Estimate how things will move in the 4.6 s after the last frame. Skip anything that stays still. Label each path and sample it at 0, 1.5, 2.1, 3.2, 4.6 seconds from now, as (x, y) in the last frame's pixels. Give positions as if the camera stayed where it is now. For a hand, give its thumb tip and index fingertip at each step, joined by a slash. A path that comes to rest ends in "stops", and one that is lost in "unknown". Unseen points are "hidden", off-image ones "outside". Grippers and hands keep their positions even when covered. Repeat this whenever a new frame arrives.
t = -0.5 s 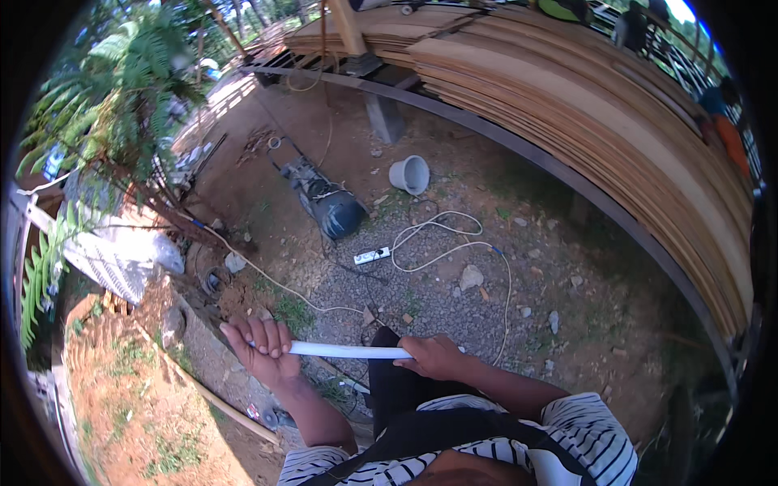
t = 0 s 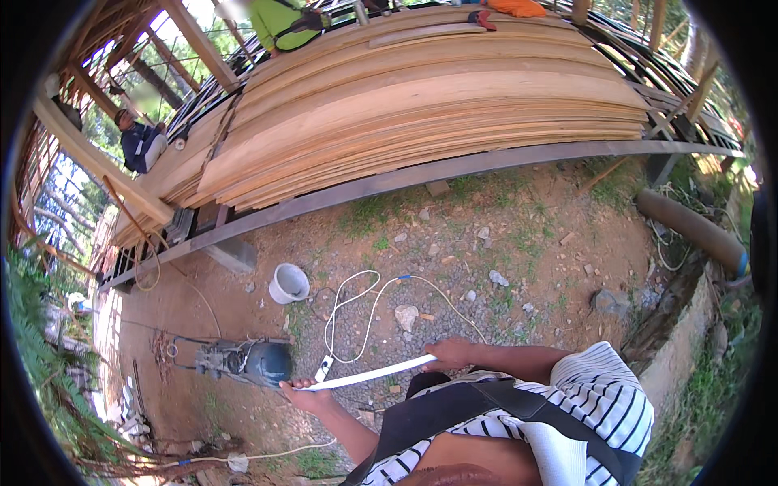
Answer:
white plastic pipe: (368, 375) (595, 166) (643, 128) (677, 139) (581, 68)
left hand: (276, 386)/(290, 389) (596, 180)/(588, 185) (634, 106)/(637, 109) (682, 150)/(684, 156) (594, 89)/(582, 83)
right hand: (422, 371)/(429, 357) (648, 253)/(640, 256) (659, 213)/(656, 218) (677, 233)/(675, 238) (687, 172)/(685, 175)

